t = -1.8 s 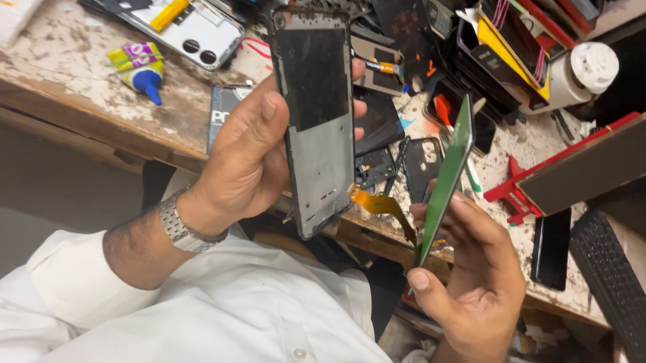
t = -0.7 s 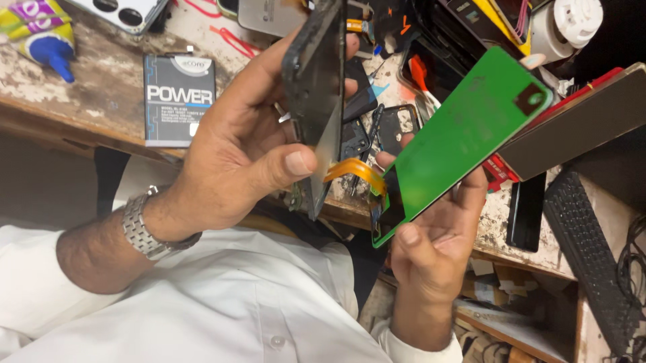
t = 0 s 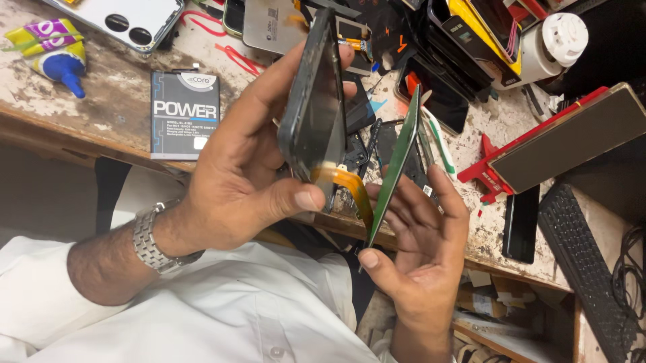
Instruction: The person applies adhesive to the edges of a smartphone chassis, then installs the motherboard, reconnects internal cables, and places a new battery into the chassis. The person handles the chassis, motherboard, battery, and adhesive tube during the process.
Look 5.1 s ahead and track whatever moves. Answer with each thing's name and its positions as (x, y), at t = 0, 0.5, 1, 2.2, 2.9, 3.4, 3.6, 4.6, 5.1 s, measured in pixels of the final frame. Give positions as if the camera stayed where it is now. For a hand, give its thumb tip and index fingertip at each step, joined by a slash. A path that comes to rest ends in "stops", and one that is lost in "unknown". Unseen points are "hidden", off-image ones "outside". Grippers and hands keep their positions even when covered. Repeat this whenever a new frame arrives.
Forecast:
smartphone chassis: (315, 106) (338, 134) (351, 133) (405, 136) (444, 148) (425, 150) (433, 150) (389, 162) (385, 153)
green-backed display panel: (396, 163) (416, 167) (408, 148) (460, 164) (463, 153) (449, 149) (452, 144) (401, 164) (398, 156)
left hand: (320, 205)/(303, 56) (334, 228)/(323, 82) (337, 221)/(332, 88) (384, 219)/(380, 84) (421, 218)/(422, 88) (420, 193)/(421, 82) (419, 199)/(423, 90) (393, 192)/(412, 97) (385, 186)/(403, 89)
right hand: (361, 250)/(435, 171) (364, 253)/(465, 169) (353, 235)/(470, 165) (386, 242)/(476, 174) (392, 233)/(487, 174) (395, 231)/(477, 167) (392, 230)/(474, 167) (360, 230)/(393, 177) (349, 230)/(392, 176)

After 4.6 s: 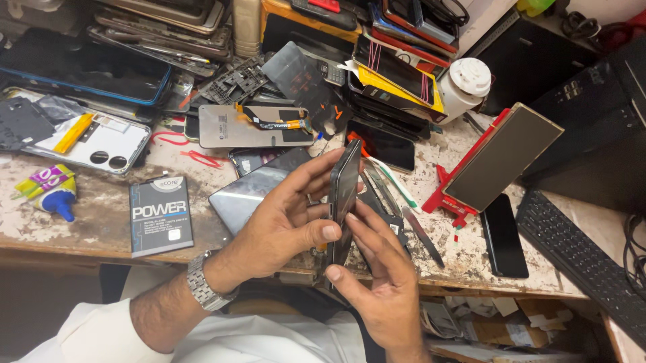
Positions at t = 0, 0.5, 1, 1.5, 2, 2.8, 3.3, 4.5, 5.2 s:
smartphone chassis: (337, 207) (329, 201) (336, 200) (319, 204) (289, 198) (282, 192) (281, 192) (278, 196) (291, 204)
small green circuit board: hidden hidden (347, 278) (324, 281) (309, 274) (312, 266) (310, 267) (304, 267) (311, 271)
left hand: (337, 231)/(341, 153) (328, 227)/(332, 149) (314, 188)/(322, 153) (298, 188)/(308, 161) (269, 176)/(313, 171) (263, 173)/(300, 160) (265, 173)/(299, 162) (255, 170)/(295, 163) (271, 175)/(301, 167)
right hand: (333, 272)/(348, 218) (319, 274)/(341, 218) (389, 235)/(345, 207) (356, 242)/(338, 234) (344, 252)/(332, 230) (320, 275)/(337, 257) (314, 273)/(319, 263) (312, 274)/(316, 260) (312, 275)/(341, 232)

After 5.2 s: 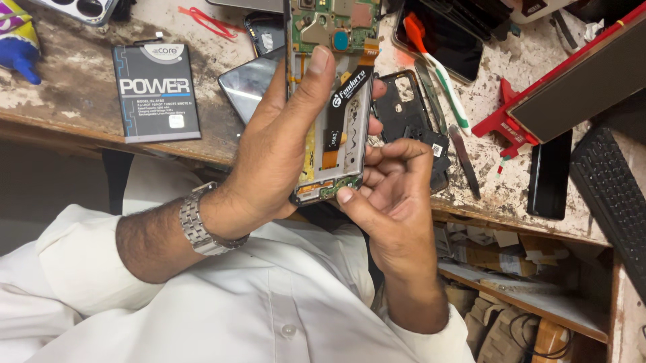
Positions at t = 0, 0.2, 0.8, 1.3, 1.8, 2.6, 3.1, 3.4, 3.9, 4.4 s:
smartphone chassis: (333, 99) (332, 100) (318, 91) (322, 92) (317, 92) (311, 91) (313, 90) (315, 83) (329, 84) (344, 87)
small green circuit board: (341, 187) (341, 190) (336, 183) (339, 187) (342, 185) (350, 183) (352, 180) (346, 180) (347, 182) (350, 186)
left hand: (315, 47)/(351, 47) (316, 49)/(352, 50) (294, 36)/(347, 42) (301, 38)/(347, 51) (297, 64)/(342, 48) (334, 176)/(350, 122) (341, 184)/(360, 136) (328, 179)/(335, 99) (339, 179)/(341, 95) (345, 183)/(353, 93)
right hand: (343, 191)/(384, 146) (344, 197)/(383, 138) (338, 193)/(360, 176) (342, 196)/(362, 179) (338, 196)/(365, 175) (338, 192)/(377, 162) (355, 187)/(382, 161) (348, 190)/(366, 162) (352, 192)/(362, 177) (354, 198)/(362, 179)

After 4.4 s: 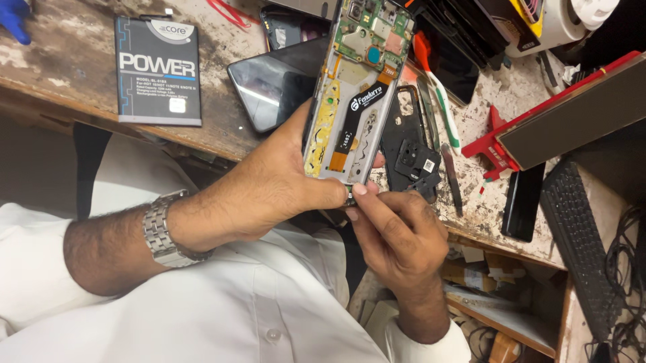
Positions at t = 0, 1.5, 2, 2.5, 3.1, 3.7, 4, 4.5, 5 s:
smartphone chassis: (356, 96) (357, 94) (344, 98) (342, 97) (340, 93) (339, 88) (340, 84) (308, 62) (332, 195)
small green circuit board: (348, 195) (359, 190) (355, 182) (344, 174) (345, 178) (354, 176) (357, 174) (368, 167) (404, 161)
left hand: (347, 191)/(362, 103) (342, 187)/(360, 92) (340, 167)/(357, 111) (354, 133)/(366, 108) (343, 158)/(359, 105) (341, 167)/(356, 103) (340, 172)/(352, 101) (347, 170)/(350, 102) (310, 191)/(319, 174)
right hand: (349, 206)/(361, 189) (367, 205)/(387, 184) (364, 189)/(387, 169) (362, 188)/(371, 176) (363, 188)/(371, 174) (359, 188)/(372, 174) (358, 186)/(376, 172) (355, 180)/(368, 152) (406, 181)/(425, 163)

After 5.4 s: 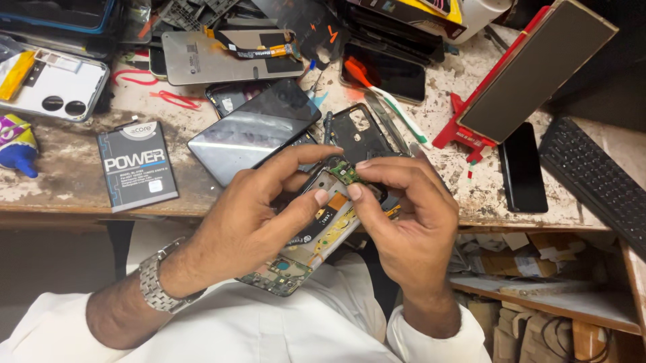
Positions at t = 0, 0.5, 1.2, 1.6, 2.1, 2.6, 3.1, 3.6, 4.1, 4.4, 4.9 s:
smartphone chassis: (313, 227) (310, 227) (306, 228) (304, 224) (303, 221) (301, 219) (298, 221) (296, 224) (297, 227) (295, 222) (303, 219)
small green circuit board: (343, 170) (343, 167) (339, 165) (336, 162) (333, 163) (333, 159) (331, 161) (325, 159) stops
left hand: (322, 197)/(334, 154) (312, 195)/(318, 156) (312, 190)/(318, 169) (312, 189)/(306, 166) (310, 188)/(305, 162) (311, 187)/(304, 159) (308, 185)/(303, 153) (307, 183)/(305, 148) (308, 188)/(308, 155) (306, 190)/(309, 132) (303, 181)/(316, 148)
right hand: (354, 189)/(365, 172) (353, 186)/(367, 167) (350, 183)/(364, 171) (348, 179)/(359, 172) (354, 179)/(354, 162) (355, 171)/(354, 155) (352, 172)/(350, 157) (341, 171)/(340, 154) (343, 176)/(339, 159) (342, 170)/(347, 161) (347, 167)/(345, 149)

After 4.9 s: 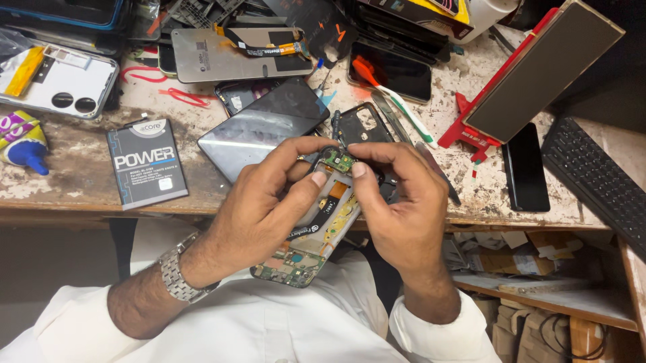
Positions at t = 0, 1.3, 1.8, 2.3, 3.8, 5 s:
smartphone chassis: (315, 218) (316, 221) (315, 225) (314, 224) (317, 222) (286, 224)
small green circuit board: (337, 160) (331, 168) (336, 168) (337, 165) (335, 167) (313, 163)
left hand: (315, 181)/(328, 148) (320, 173)/(324, 165) (322, 180)/(325, 166) (323, 184)/(326, 156) (327, 187)/(325, 156) (301, 172)/(306, 160)
right hand: (359, 167)/(357, 149) (340, 176)/(347, 161) (340, 175)/(347, 161) (344, 172)/(352, 153) (348, 168)/(349, 152) (330, 170)/(328, 159)

